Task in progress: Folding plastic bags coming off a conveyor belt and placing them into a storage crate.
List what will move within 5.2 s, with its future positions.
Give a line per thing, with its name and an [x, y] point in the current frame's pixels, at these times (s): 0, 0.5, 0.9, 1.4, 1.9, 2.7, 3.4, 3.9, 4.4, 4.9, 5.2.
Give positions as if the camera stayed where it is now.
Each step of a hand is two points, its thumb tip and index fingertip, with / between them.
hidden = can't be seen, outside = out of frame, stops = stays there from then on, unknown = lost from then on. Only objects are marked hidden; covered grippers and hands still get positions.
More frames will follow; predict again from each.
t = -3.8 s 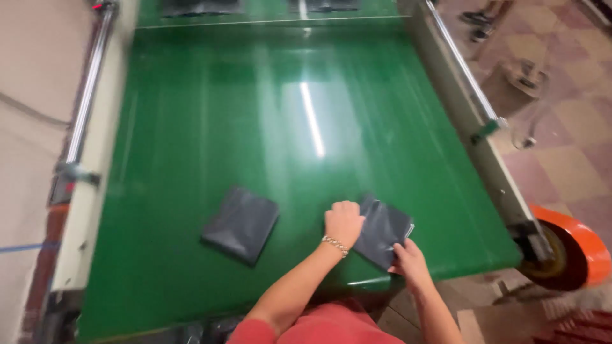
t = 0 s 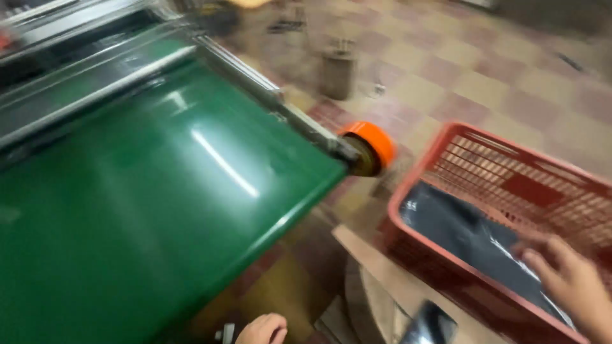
black plastic bag: hidden outside outside outside outside outside [5, 293] [69, 261] [70, 257] [38, 275] [71, 282]
left hand: [281, 331]/[282, 330] outside outside [73, 298]/[56, 295] outside/[83, 321] outside/[75, 328] [14, 341]/[13, 334] [28, 261]/[26, 264] [40, 255]/[28, 258] outside/[20, 289] [39, 310]/[30, 312]
right hand: [526, 254]/[517, 251] [172, 310]/[168, 302] [145, 295]/[146, 290] [133, 289]/[136, 285] [133, 266]/[151, 273] [98, 306]/[103, 271] [123, 259]/[139, 264] [105, 206]/[116, 202] [106, 215]/[111, 204] [108, 249]/[96, 249] [127, 258]/[116, 259]

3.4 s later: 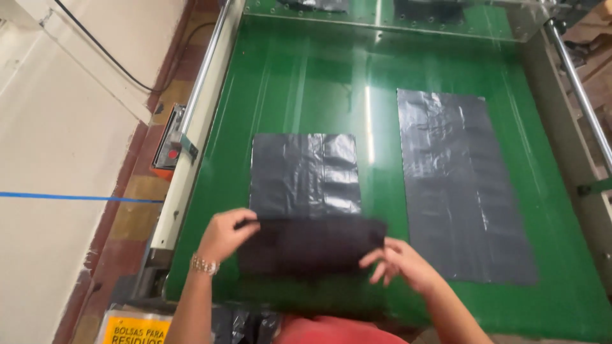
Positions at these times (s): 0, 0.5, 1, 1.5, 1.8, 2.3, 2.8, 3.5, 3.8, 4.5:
black plastic bag: [308, 215] [308, 176] [313, 173] [303, 186] [302, 201] [306, 205] [310, 210] [313, 220] [307, 224] [298, 226]
left hand: [257, 228]/[257, 218] [271, 140]/[266, 139] [291, 152]/[283, 146] [232, 164]/[266, 170] [255, 187]/[244, 178] [309, 214]/[303, 190] [268, 238]/[267, 239] [291, 211]/[284, 211] [287, 209]/[274, 210] [477, 300]/[473, 261]
right hand: [384, 251]/[373, 252] [353, 147]/[358, 146] [338, 147]/[346, 138] [348, 202]/[346, 198] [350, 220]/[347, 216] [295, 211]/[307, 182] [289, 253]/[283, 224] [321, 227]/[320, 222] [387, 249]/[384, 241] [528, 258]/[530, 262]

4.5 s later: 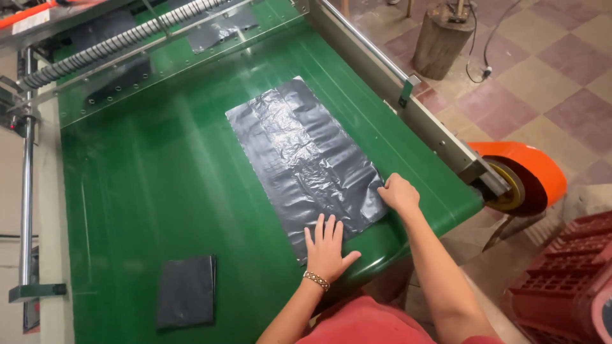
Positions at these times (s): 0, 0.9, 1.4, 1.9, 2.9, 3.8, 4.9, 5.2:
black plastic bag: [308, 164] [323, 208] [322, 201] [319, 201] [324, 208] [329, 214] [353, 205] [319, 236]
left hand: [360, 253]/[339, 223] [269, 197]/[262, 194] [256, 177]/[249, 178] [282, 181]/[290, 183] [289, 213]/[277, 202] [326, 255]/[326, 258] [322, 208]/[313, 216] [276, 265]/[254, 278]
right hand: [383, 189]/[388, 191] [360, 164]/[359, 165] [338, 142]/[343, 140] [319, 145]/[320, 138] [340, 204]/[336, 182] [328, 254]/[316, 247] [356, 211]/[354, 205] [307, 244]/[307, 232]

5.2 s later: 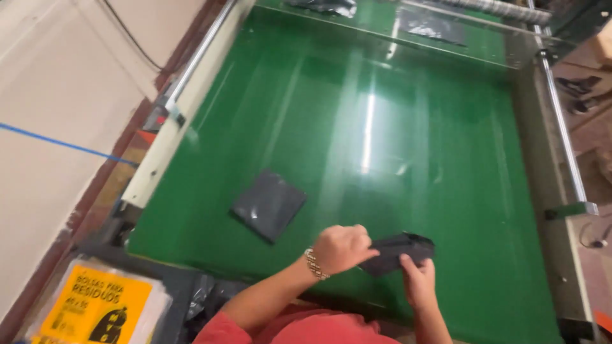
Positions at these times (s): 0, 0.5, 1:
black plastic bag: [397, 253] [272, 200] [274, 204]
left hand: [379, 251]/[356, 245] [258, 188]/[244, 188] [267, 191]/[253, 182]
right hand: [401, 255]/[403, 244] [288, 204]/[293, 203] [285, 204]/[296, 200]

